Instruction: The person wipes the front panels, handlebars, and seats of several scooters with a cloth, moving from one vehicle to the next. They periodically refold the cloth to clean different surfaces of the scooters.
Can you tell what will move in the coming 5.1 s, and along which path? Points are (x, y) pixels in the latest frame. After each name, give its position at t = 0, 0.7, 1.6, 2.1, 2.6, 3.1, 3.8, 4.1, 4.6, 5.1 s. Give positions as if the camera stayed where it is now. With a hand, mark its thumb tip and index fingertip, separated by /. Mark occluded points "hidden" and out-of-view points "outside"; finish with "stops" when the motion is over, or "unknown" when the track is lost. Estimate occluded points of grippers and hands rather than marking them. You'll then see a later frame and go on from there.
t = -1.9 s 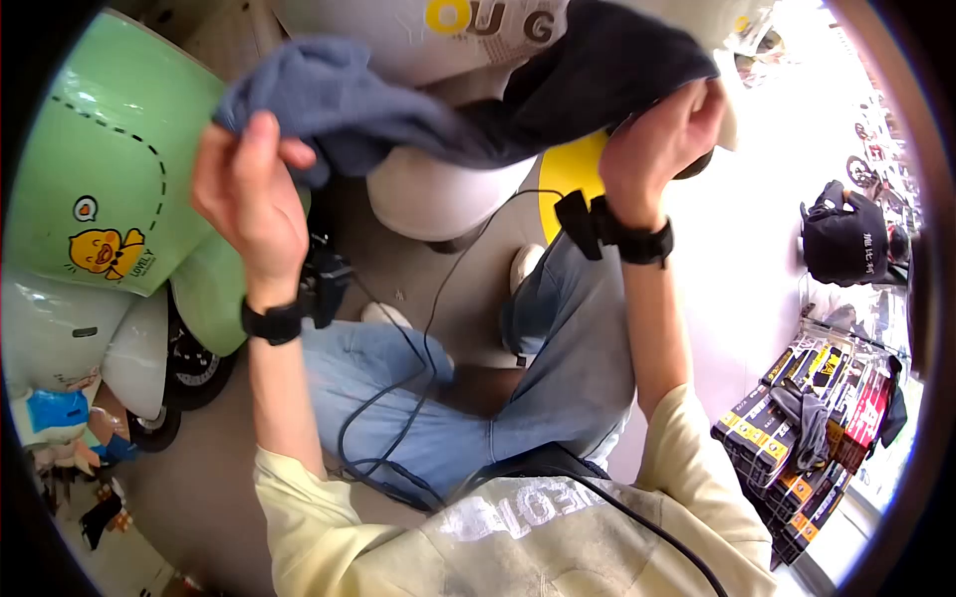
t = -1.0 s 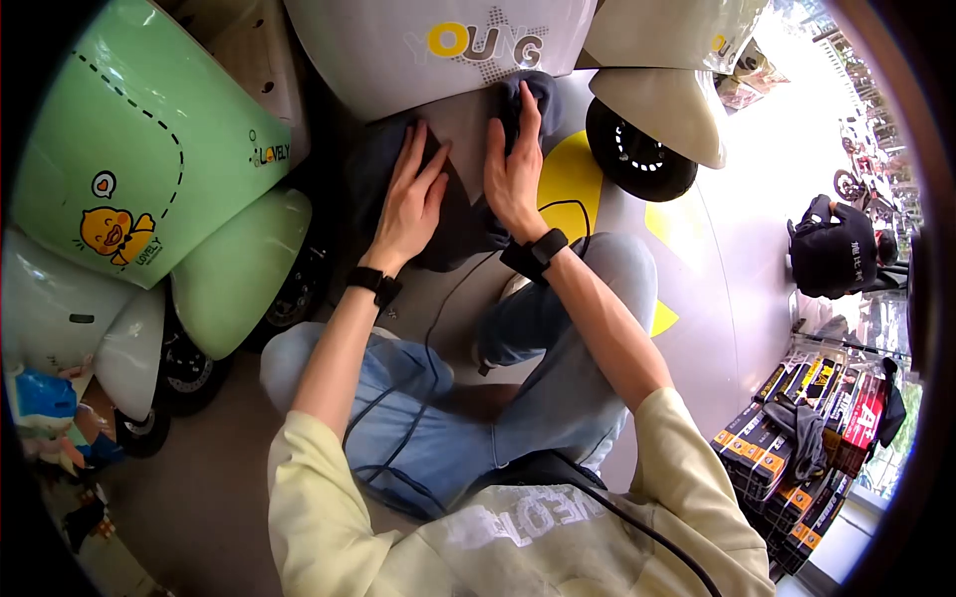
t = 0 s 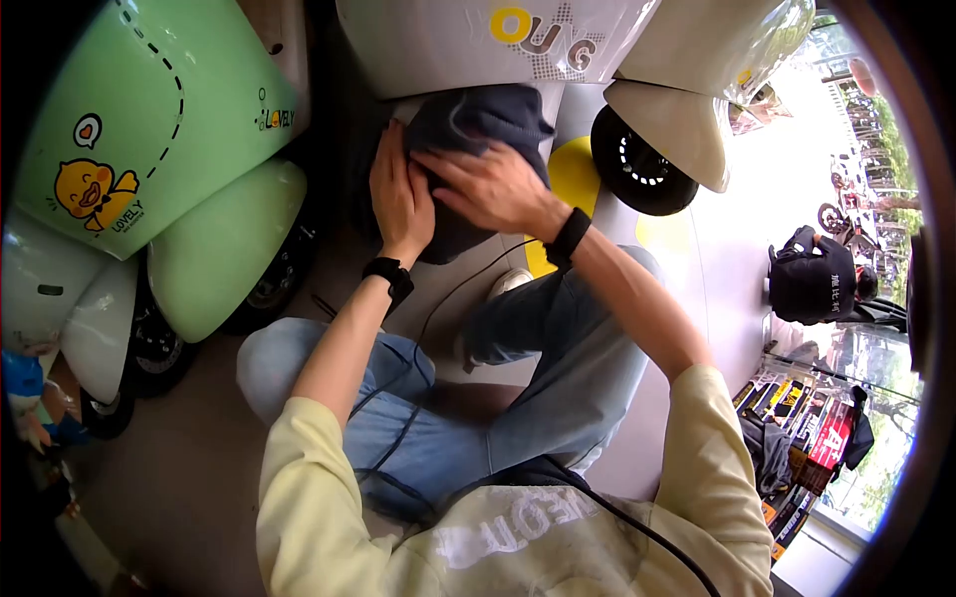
dark blue-gray cloth: (460, 157) (454, 205) (472, 192) (450, 174) (471, 153) (489, 173) (459, 196) (461, 206) (512, 173) (497, 149)
left hand: (413, 155)/(400, 120) (391, 151)/(385, 120) (445, 139)/(383, 117) (412, 128)/(375, 121) (467, 185)/(461, 139) (480, 174)/(468, 121) (411, 156)/(385, 133) (367, 152)/(366, 151) (499, 214)/(512, 188) (489, 182)/(488, 130)
right hand: (442, 192)/(422, 154) (470, 146)/(479, 102) (564, 118)/(566, 119) (475, 168)/(472, 135) (491, 135)/(486, 97) (554, 133)/(556, 132) (496, 144)/(510, 129) (535, 110)/(541, 98) (514, 147)/(529, 133) (521, 147)/(530, 124)

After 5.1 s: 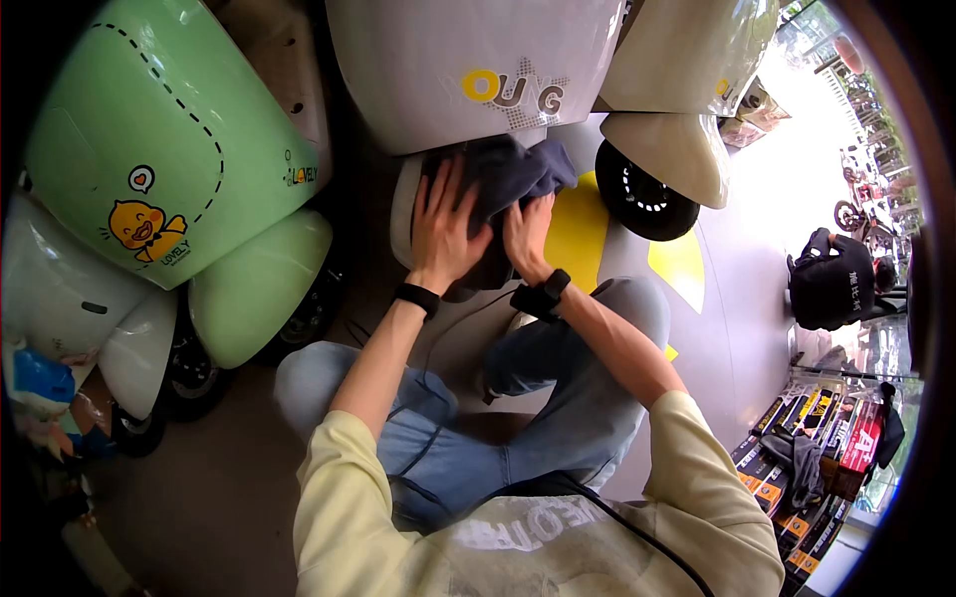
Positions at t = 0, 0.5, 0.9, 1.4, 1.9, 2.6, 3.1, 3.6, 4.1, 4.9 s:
dark blue-gray cloth: (491, 194) (473, 236) (506, 207) (515, 213) (515, 211) (519, 208) (524, 209) (513, 64) (400, 11) outside
left hand: (487, 224)/(480, 178) (444, 196)/(420, 165) (486, 228)/(489, 187) (498, 239)/(509, 213) (499, 241)/(506, 217) (501, 241)/(505, 218) (497, 245)/(503, 221) (347, 91)/(323, 63) (389, 98)/(357, 40) (419, 128)/(387, 58)
right hand: (514, 190)/(520, 169) (547, 172)/(547, 184) (531, 174)/(537, 165) (515, 190)/(515, 179) (525, 167)/(524, 165) (532, 153)/(538, 152) (604, 153)/(590, 154) outside outside outside

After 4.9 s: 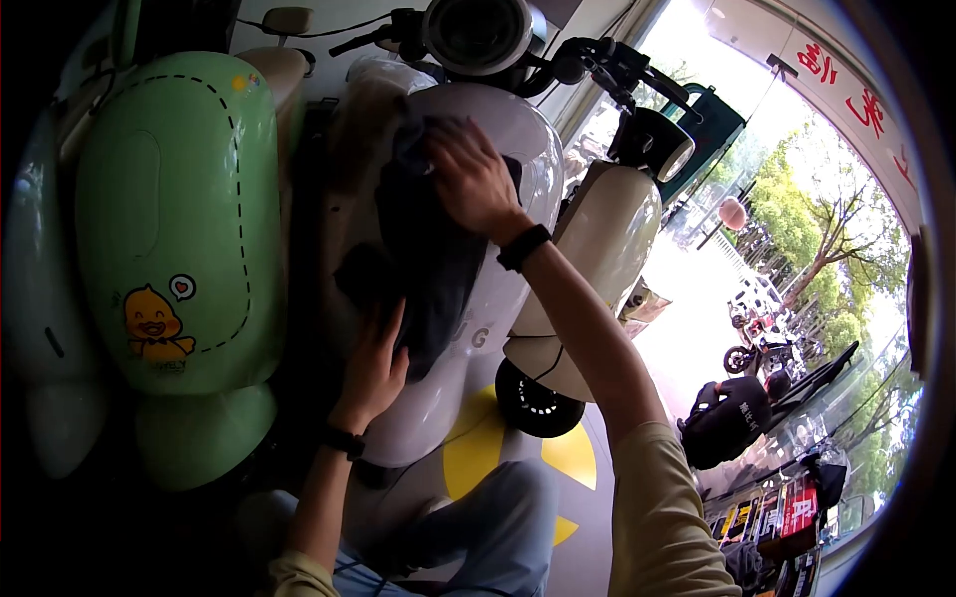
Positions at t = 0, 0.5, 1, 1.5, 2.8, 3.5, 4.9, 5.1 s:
dark blue-gray cloth: (429, 251) (428, 294) (446, 248) (472, 252) (443, 365) (407, 397) (228, 359) (227, 312)
left hand: (404, 350)/(400, 298) (426, 370)/(442, 338) (421, 358)/(427, 317) (430, 367)/(434, 340) (415, 387)/(428, 382) (345, 354)/(343, 319) (125, 325)/(102, 316) (209, 288)/(190, 251)
right hand: (436, 174)/(430, 144) (429, 247)/(422, 220) (474, 197)/(485, 168) (494, 161)/(505, 141) (461, 342)/(461, 332) (489, 311)/(481, 312) (228, 291)/(247, 261) (240, 298)/(269, 260)

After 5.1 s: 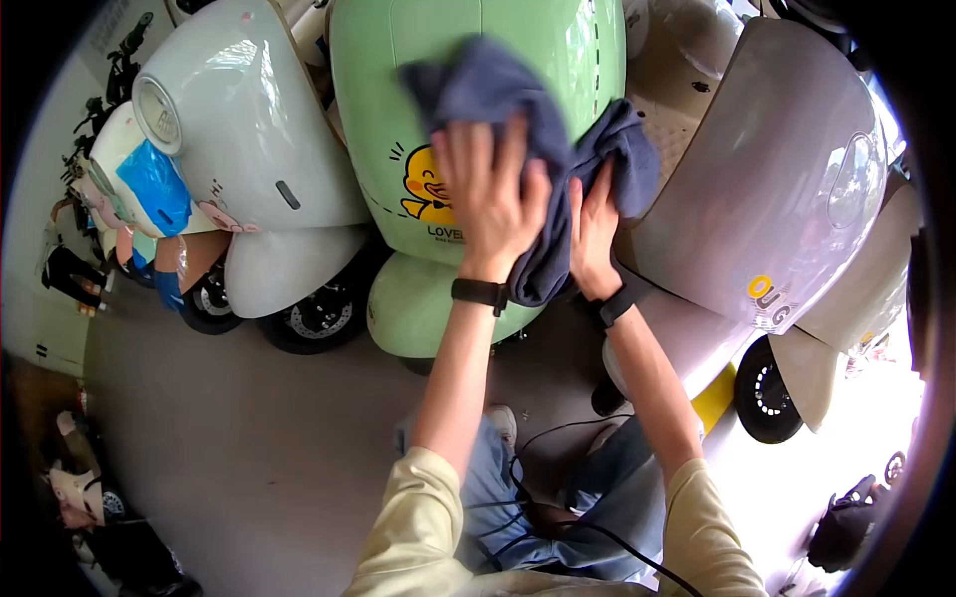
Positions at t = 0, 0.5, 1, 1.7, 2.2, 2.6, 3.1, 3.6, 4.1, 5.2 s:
dark blue-gray cloth: (550, 194) (515, 228) (496, 248) (581, 228) (567, 210) (505, 247) (514, 256) stops
left hand: (537, 162)/(516, 114) (477, 162)/(434, 118) (366, 219)/(363, 210) (581, 244)/(601, 220) (549, 214)/(561, 174) (477, 188)/(427, 152) (492, 197)/(442, 155) (480, 192)/(439, 154) (496, 198)/(449, 154) (472, 192)/(436, 154)
right hand: (566, 182)/(606, 149) (556, 225)/(596, 188) (529, 261)/(522, 229) (587, 222)/(585, 206) (587, 206)/(617, 175) (600, 214)/(589, 205) (578, 231)/(546, 219) (576, 228)/(537, 225) (574, 229)/(534, 224) (577, 222)/(542, 219)

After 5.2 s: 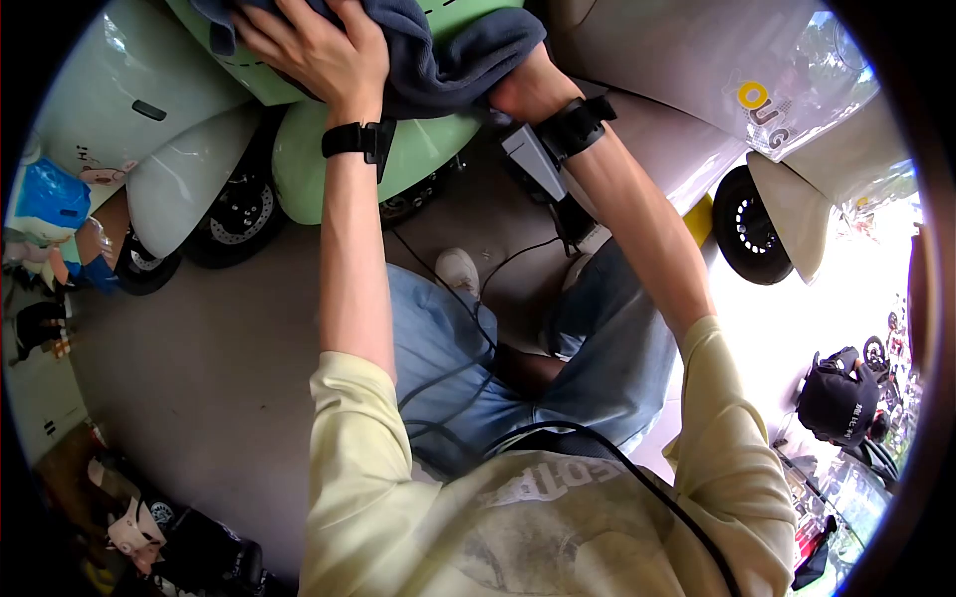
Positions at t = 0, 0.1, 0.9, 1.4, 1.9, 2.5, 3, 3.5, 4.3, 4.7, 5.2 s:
dark blue-gray cloth: (411, 67) (412, 68) (411, 57) outside hidden hidden hidden hidden (337, 108) (361, 150) (401, 141)
left hand: outside outside outside outside outside outside outside outside (229, 156)/(209, 149) (295, 145)/(268, 134) (389, 179)/(393, 160)
right hand: (493, 9)/(445, 16) (494, 9)/(447, 16) (502, 11)/(463, 18) outside unknown

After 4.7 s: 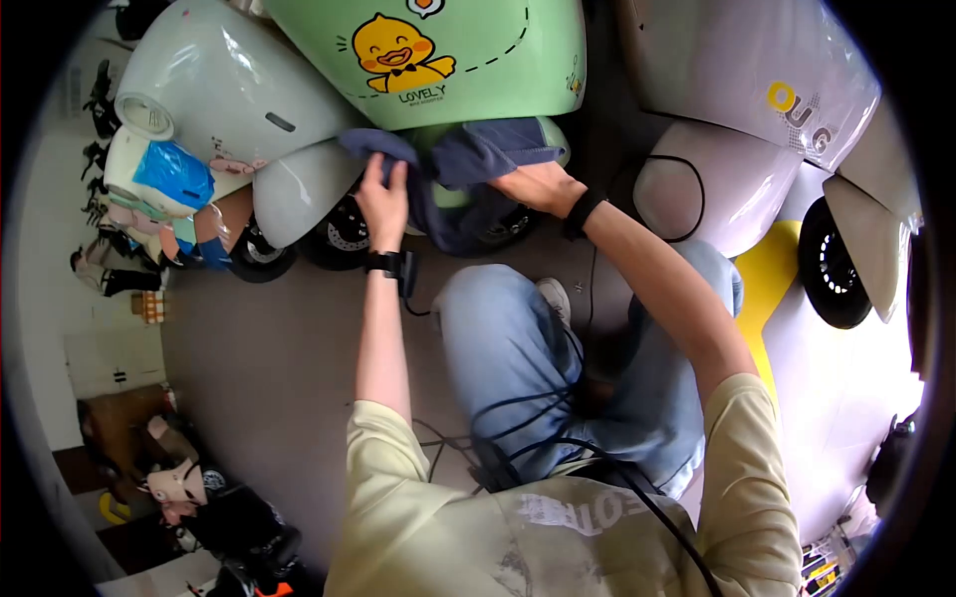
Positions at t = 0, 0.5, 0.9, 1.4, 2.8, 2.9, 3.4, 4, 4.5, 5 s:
dark blue-gray cloth: (456, 172) (491, 168) (499, 178) (481, 182) (495, 174) (488, 180) (469, 190) (469, 188) (501, 190) (494, 181)
left hand: (403, 164)/(382, 153) (483, 201)/(485, 184) (477, 198)/(478, 185) (432, 155)/(416, 148) (471, 164)/(435, 146) (446, 152)/(421, 152) (404, 138)/(399, 134) (384, 158)/(392, 158) (457, 164)/(418, 157) (415, 143)/(400, 147)
right hand: (482, 167)/(466, 134) (523, 172)/(514, 162) (520, 165)/(511, 154) (507, 165)/(500, 153) (513, 165)/(506, 150) (512, 165)/(506, 152) (514, 165)/(504, 153) (499, 171)/(500, 145) (512, 136)/(536, 134) (524, 111)/(532, 109)

